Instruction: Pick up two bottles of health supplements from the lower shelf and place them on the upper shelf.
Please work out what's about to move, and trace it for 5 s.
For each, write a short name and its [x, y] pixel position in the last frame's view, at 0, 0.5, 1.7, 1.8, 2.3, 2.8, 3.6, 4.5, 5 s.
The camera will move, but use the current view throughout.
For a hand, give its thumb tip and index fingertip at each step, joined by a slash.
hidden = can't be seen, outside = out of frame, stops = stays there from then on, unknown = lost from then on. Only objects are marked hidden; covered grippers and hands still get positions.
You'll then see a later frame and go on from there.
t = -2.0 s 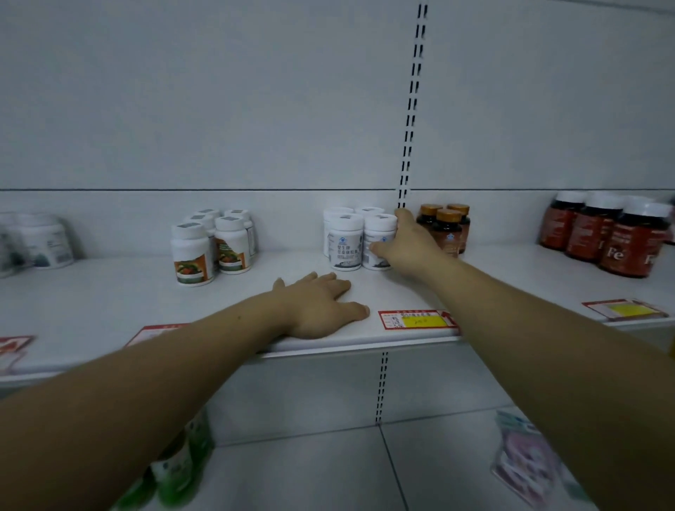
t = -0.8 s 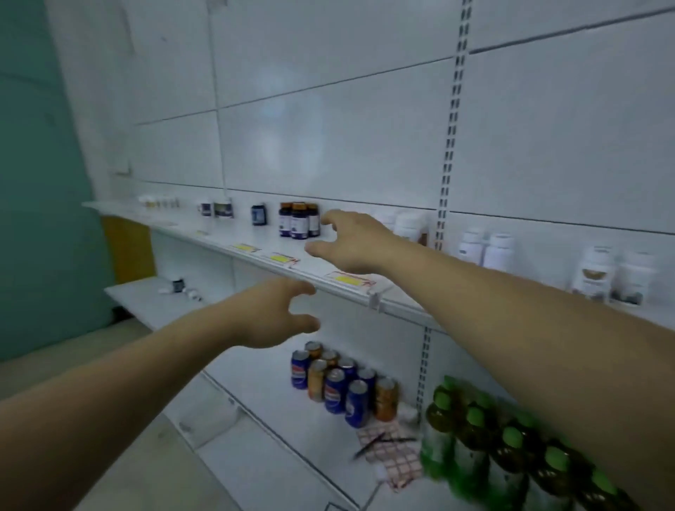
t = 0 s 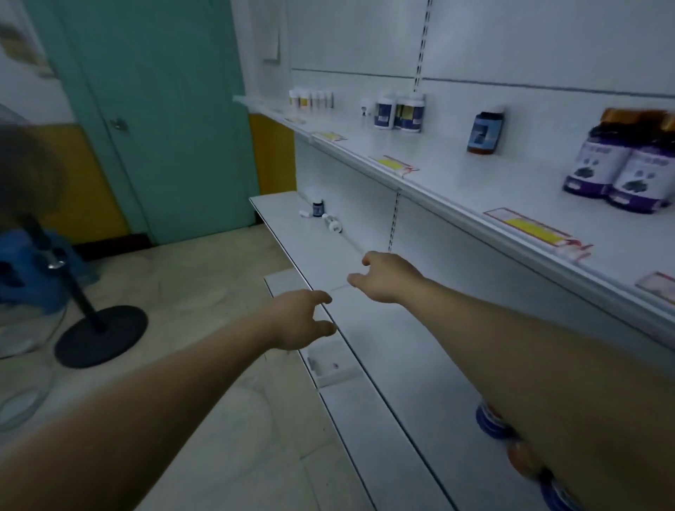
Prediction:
small white bottle with green label: [304, 214] [304, 214] [304, 214] [305, 213] [283, 205] [222, 142] [180, 94] [230, 91] [269, 94]
small white bottle with yellow label: hidden [325, 218] [325, 218] [324, 216] [308, 215] [228, 144] [186, 99] [246, 84] [296, 103]
left hand: [339, 320]/[331, 291] [267, 230]/[270, 225] [295, 209]/[304, 203] [301, 214]/[309, 205] [285, 200]/[290, 200] [227, 139]/[228, 133] [189, 95]/[182, 78] [238, 96]/[234, 82] [276, 104]/[274, 91]
right hand: [346, 274]/[364, 262] [287, 214]/[305, 214] [310, 214]/[320, 211] [314, 220]/[324, 211] [301, 208]/[301, 213] [224, 131]/[228, 134] [174, 82]/[188, 88] [242, 76]/[244, 77] [291, 99]/[302, 96]

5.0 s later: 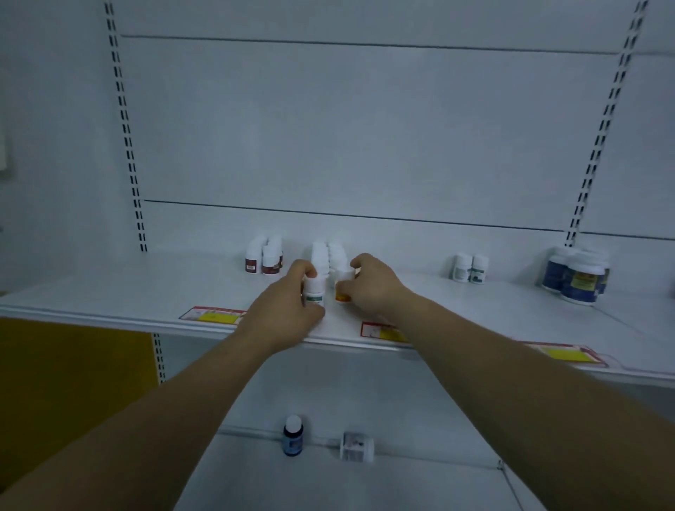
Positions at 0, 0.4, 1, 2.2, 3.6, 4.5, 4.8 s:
small white bottle with green label: [313, 290] [317, 289] [473, 286] [463, 272] stops
dark bottle with blue label and white cap: [293, 436] [293, 436] [293, 436] [293, 436] [293, 433] outside outside
wide white jar with grey print: [358, 448] [358, 448] [358, 448] [358, 448] [351, 450] outside outside
left hand: [321, 306]/[317, 278] [324, 300]/[317, 277] [480, 293]/[477, 271] [481, 406]/[455, 354] [306, 449]/[285, 423] [401, 508]/[394, 442] outside
right hand: [338, 283]/[349, 269] [340, 274]/[359, 260] [498, 309]/[512, 300] [455, 331]/[464, 305] [353, 461]/[359, 436] outside/[525, 507] unknown

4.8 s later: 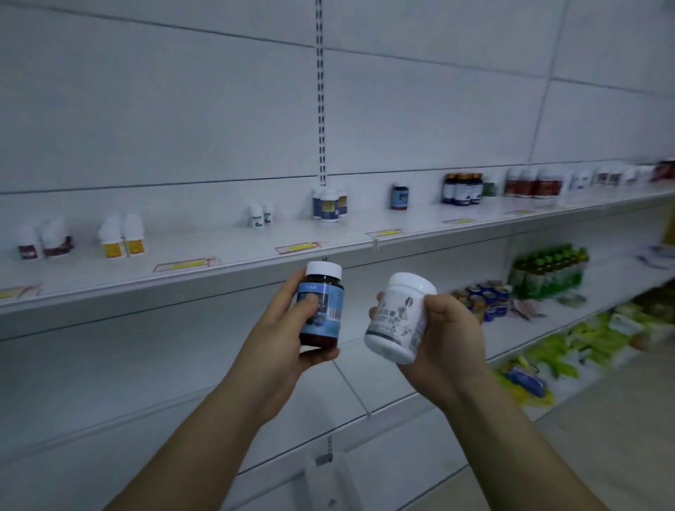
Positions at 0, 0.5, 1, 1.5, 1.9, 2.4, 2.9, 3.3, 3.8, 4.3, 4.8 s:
dark bottle with blue label and white cap: [321, 306] [552, 238] [550, 213] [462, 190] [427, 202] [407, 198] [411, 194] stops
wide white jar with grey print: [401, 318] [639, 234] [600, 210] [493, 192] [466, 199] [465, 198] [466, 196] [501, 181] [633, 175] outside outside
left hand: [311, 295]/[313, 267] [568, 228]/[574, 227] [558, 206]/[555, 202] [477, 184]/[467, 177] [443, 204]/[433, 178] [419, 197]/[410, 178] [425, 191]/[415, 171] [502, 193]/[498, 178] [649, 186]/[637, 171] outside outside/[671, 176]
right hand: [413, 301]/[382, 279] [664, 204]/[632, 199] [618, 188]/[592, 192] [493, 176]/[488, 173] [466, 192]/[459, 179] [465, 194]/[463, 177] [465, 193]/[466, 174] [498, 177]/[505, 164] [637, 167]/[643, 155] outside outside

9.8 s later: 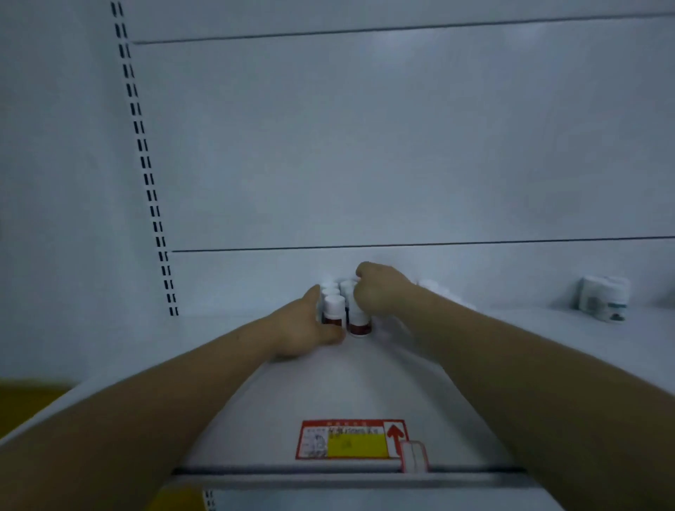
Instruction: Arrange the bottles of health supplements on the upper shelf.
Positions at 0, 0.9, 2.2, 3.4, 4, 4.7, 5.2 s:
small white bottle with yellow label: [481, 339] [481, 339] [481, 339] [481, 339] [498, 344] [503, 312] [512, 305]
small white bottle with yellow label: [452, 339] [452, 339] [452, 339] [447, 339] [432, 337] [398, 313] [396, 307]
left hand: [343, 331]/[340, 299] [336, 327]/[335, 293] [337, 310]/[334, 284] [474, 339]/[450, 295] [446, 332]/[437, 309] [403, 308]/[400, 287] [400, 307]/[399, 291]
right hand: [362, 286]/[361, 279] [357, 284]/[352, 295] [341, 282]/[343, 297] [450, 295]/[447, 302] [455, 306]/[455, 312] [460, 283]/[462, 296] [459, 282]/[459, 291]

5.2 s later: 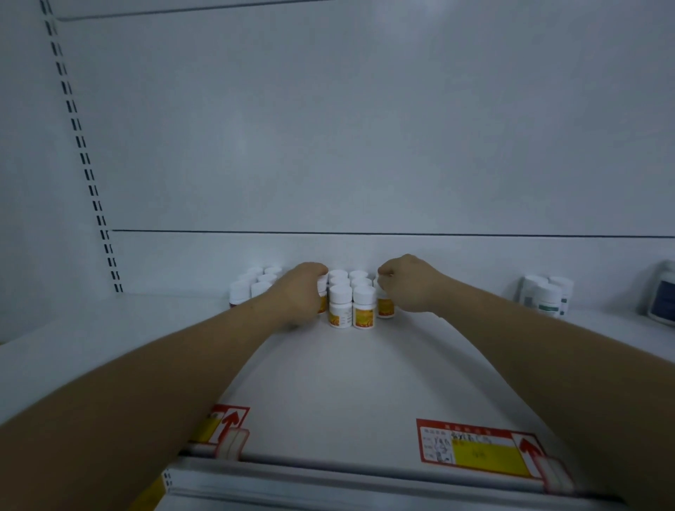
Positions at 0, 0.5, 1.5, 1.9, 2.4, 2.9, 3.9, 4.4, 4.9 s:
small white bottle with yellow label: [386, 300] [368, 297] stops
small white bottle with yellow label: [340, 307] [342, 308] [314, 307] [314, 305] [316, 299] [317, 302] [310, 307] stops
small white bottle with yellow label: [364, 308] [364, 308] [335, 306] stops
left hand: [322, 296]/[327, 280] [343, 309]/[350, 288] [313, 310]/[317, 279] [322, 314]/[315, 280] [336, 321]/[326, 286] [338, 316]/[333, 299] [515, 343]/[486, 287] [560, 325]/[517, 277] [559, 321]/[538, 301]
right hand: [384, 274]/[385, 283] [371, 290]/[361, 277] [336, 288]/[354, 294] [341, 281]/[356, 291] [354, 304]/[369, 277] [362, 299]/[371, 285] [559, 281]/[562, 256] [558, 298]/[547, 275] [561, 292]/[545, 275]

